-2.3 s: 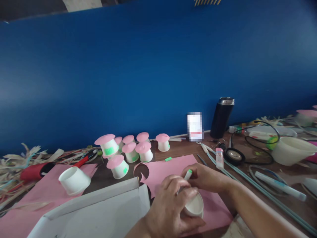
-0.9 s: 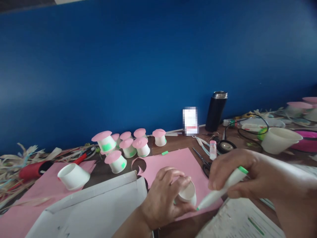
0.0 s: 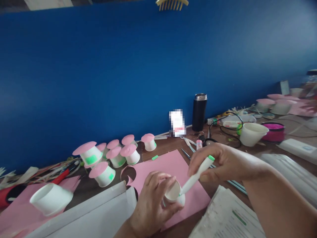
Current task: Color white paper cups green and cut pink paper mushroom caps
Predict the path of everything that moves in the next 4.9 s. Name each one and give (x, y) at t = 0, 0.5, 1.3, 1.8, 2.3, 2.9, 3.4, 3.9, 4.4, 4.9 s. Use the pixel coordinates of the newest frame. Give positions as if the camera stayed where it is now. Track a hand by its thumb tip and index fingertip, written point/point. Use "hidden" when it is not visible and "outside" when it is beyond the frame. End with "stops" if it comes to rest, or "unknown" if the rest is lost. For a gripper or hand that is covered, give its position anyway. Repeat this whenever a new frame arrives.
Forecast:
white and green marker: (196, 175) (197, 174) (197, 171) (198, 170) (198, 172) (198, 184) (196, 190) (194, 191) stops
left hand: (181, 206)/(176, 179) (182, 206)/(177, 181) (183, 207)/(177, 181) (182, 207)/(176, 181) (182, 208)/(176, 182) (183, 211)/(177, 182) (175, 205)/(178, 183) stops
right hand: (200, 179)/(190, 175) (201, 177)/(191, 171) (199, 172)/(191, 169) (199, 173)/(192, 169) (200, 176)/(193, 173) (203, 187)/(193, 186) (204, 193)/(191, 195) (202, 193)/(189, 195) stops

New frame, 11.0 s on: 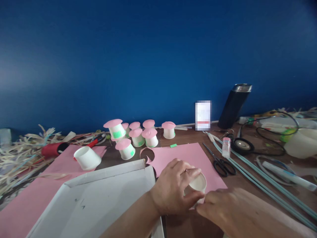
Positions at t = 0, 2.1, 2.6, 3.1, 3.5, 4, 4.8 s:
white paper cup: (198, 184) (197, 184) (197, 185) (198, 185) (183, 160) (174, 154) (172, 157)
white and green marker: hidden hidden hidden (237, 179) (239, 153) (225, 165) (191, 186)
left hand: (206, 198)/(202, 171) (207, 199)/(202, 171) (207, 198)/(203, 170) (207, 198)/(204, 171) (181, 163)/(175, 143) (174, 157)/(168, 142) (176, 160)/(173, 147)

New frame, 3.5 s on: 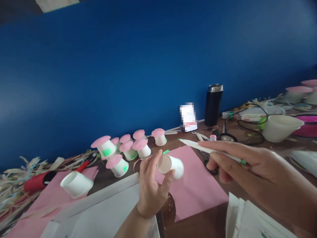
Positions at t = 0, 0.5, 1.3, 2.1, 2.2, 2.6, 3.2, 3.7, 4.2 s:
white paper cup: (171, 167) (163, 162) (161, 166) stops
white and green marker: (213, 152) (207, 165) (183, 192) (182, 193) (182, 193) (182, 194) (182, 196) (183, 199) (184, 194)
left hand: (170, 171)/(161, 151) (163, 166)/(155, 151) (166, 168)/(162, 155) stops
right hand: (214, 159)/(201, 148) (202, 167)/(192, 160) (174, 194)/(176, 204) (173, 194)/(175, 205) (173, 194)/(176, 205) (174, 195)/(179, 208) (176, 197)/(183, 212) (177, 199)/(185, 218) (177, 192)/(177, 195)

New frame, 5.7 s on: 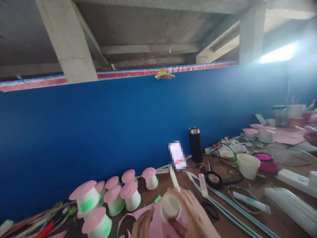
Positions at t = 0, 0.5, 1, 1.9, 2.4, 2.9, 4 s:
white paper cup: (170, 208) (168, 177) stops
white and green marker: (175, 181) (181, 168) (186, 158) (216, 200) (217, 195) hidden hidden
black scissors: (206, 205) (206, 205) (206, 205) (206, 205) (200, 204) hidden (197, 190)
right hand: (175, 215)/(168, 191) (171, 179)/(168, 164) (181, 171)/(180, 158) (225, 211)/(220, 189) (209, 209)/(201, 205) unknown

